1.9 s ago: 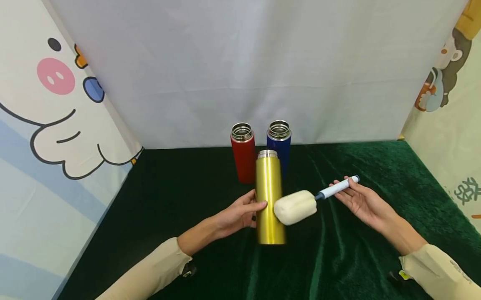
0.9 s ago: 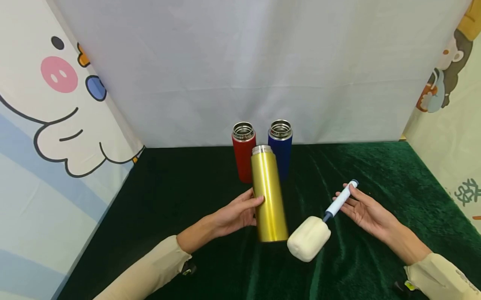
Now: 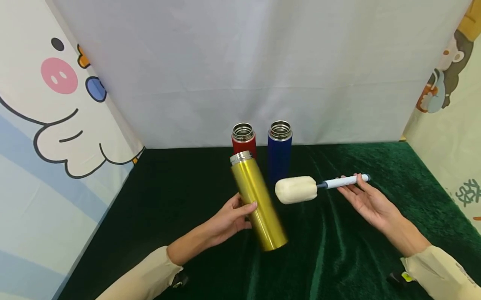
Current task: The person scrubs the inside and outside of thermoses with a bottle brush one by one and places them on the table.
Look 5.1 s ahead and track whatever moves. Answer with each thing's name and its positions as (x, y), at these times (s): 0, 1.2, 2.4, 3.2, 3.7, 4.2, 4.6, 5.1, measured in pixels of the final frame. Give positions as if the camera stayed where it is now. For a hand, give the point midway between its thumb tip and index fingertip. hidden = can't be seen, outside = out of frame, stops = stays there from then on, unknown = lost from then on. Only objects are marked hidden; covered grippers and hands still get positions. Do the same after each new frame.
gold thermos: (259, 203) (243, 196) (243, 194) (215, 176) (179, 160) stops
sponge bottle brush with blue handle: hidden (310, 207) (305, 203) (312, 201) (331, 196) (341, 187) (345, 187) (349, 186)
left hand: (253, 194) (238, 186) (239, 185) (214, 172) (183, 159) (176, 163) (200, 180) (242, 160)

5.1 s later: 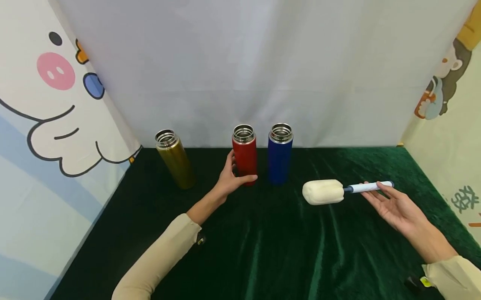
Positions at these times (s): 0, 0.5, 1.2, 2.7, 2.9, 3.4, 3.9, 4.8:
red thermos: (245, 155) (241, 167) (266, 193) (268, 198) (266, 193) (262, 197) stops
sponge bottle brush with blue handle: (348, 189) (352, 192) (333, 145) (276, 174) (283, 172) (312, 161) (312, 163) (311, 168)
left hand: (241, 161) (239, 171) (260, 196) (263, 200) (259, 199) (252, 203) stops
right hand: (368, 181) (373, 184) (363, 138) (267, 157) (292, 145) (334, 136) unknown

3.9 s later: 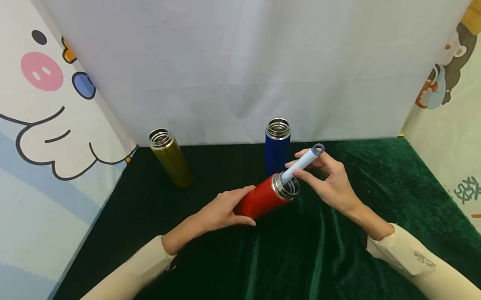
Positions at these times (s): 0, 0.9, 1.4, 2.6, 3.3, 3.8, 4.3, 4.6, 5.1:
sponge bottle brush with blue handle: (311, 161) (310, 166) (291, 184) (293, 187) (338, 172) (322, 175) (309, 178) (292, 191) (331, 169)

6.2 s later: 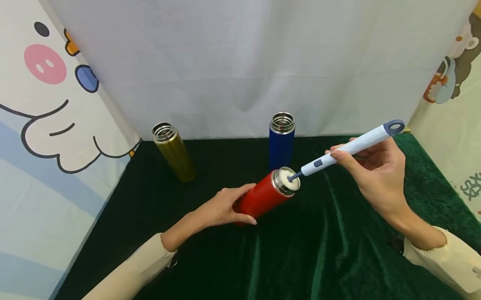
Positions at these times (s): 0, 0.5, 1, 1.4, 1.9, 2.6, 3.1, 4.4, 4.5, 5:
red thermos: (266, 194) (265, 195) (267, 196) (266, 199) (261, 197) (256, 186) (261, 197) (261, 194) (260, 194) (256, 182)
sponge bottle brush with blue handle: (319, 164) (313, 168) (296, 179) (346, 156) (379, 141) (356, 158) (357, 150) (329, 153) (322, 162) (312, 206)
left hand: (254, 201) (254, 200) (254, 201) (255, 204) (248, 200) (243, 193) (244, 197) (253, 195) (254, 194) (251, 182)
right hand: (334, 147) (325, 156) (304, 164) (360, 134) (416, 111) (374, 134) (375, 132) (355, 151) (347, 157) (328, 178)

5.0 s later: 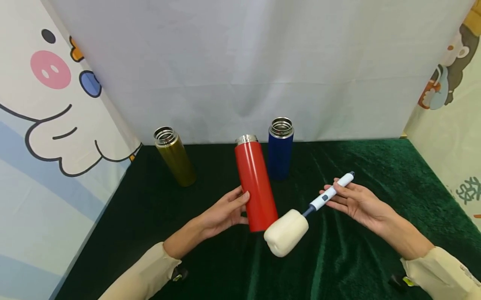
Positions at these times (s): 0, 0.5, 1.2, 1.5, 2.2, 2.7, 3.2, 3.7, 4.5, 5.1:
red thermos: (256, 185) (256, 188) (252, 187) (256, 190) (255, 185) (265, 201) (257, 188) (255, 190) (255, 186) (264, 198)
sponge bottle brush with blue handle: (310, 209) (306, 195) (306, 201) (303, 199) (311, 199) (311, 166) (310, 187) (306, 202) (315, 205) (307, 172)
left hand: (251, 185) (252, 188) (250, 186) (252, 188) (254, 184) (261, 200) (254, 184) (255, 189) (254, 184) (259, 192)
right hand: (326, 182) (325, 169) (324, 177) (322, 175) (330, 172) (335, 161) (333, 172) (326, 174) (330, 175) (329, 163)

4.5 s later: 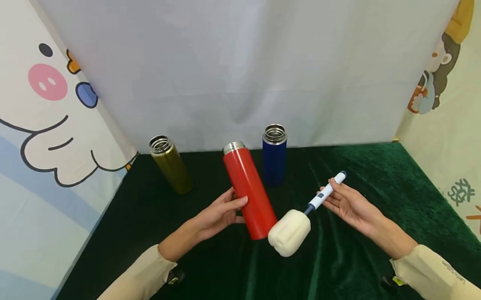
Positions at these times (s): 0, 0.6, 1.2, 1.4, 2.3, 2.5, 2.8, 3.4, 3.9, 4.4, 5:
red thermos: (250, 192) (259, 203) (254, 199) (261, 210) (255, 205) (264, 217) (259, 204) (247, 193) (262, 215) (251, 196) (257, 211)
sponge bottle brush with blue handle: (310, 209) (301, 177) (299, 194) (304, 169) (302, 195) (303, 168) (302, 183) (303, 212) (303, 163) (302, 198) (299, 193)
left hand: (248, 189) (254, 198) (250, 193) (254, 200) (252, 195) (257, 203) (252, 194) (241, 183) (255, 202) (246, 190) (252, 198)
right hand: (323, 179) (322, 168) (318, 172) (324, 164) (317, 173) (323, 163) (321, 170) (313, 179) (323, 160) (320, 179) (318, 174)

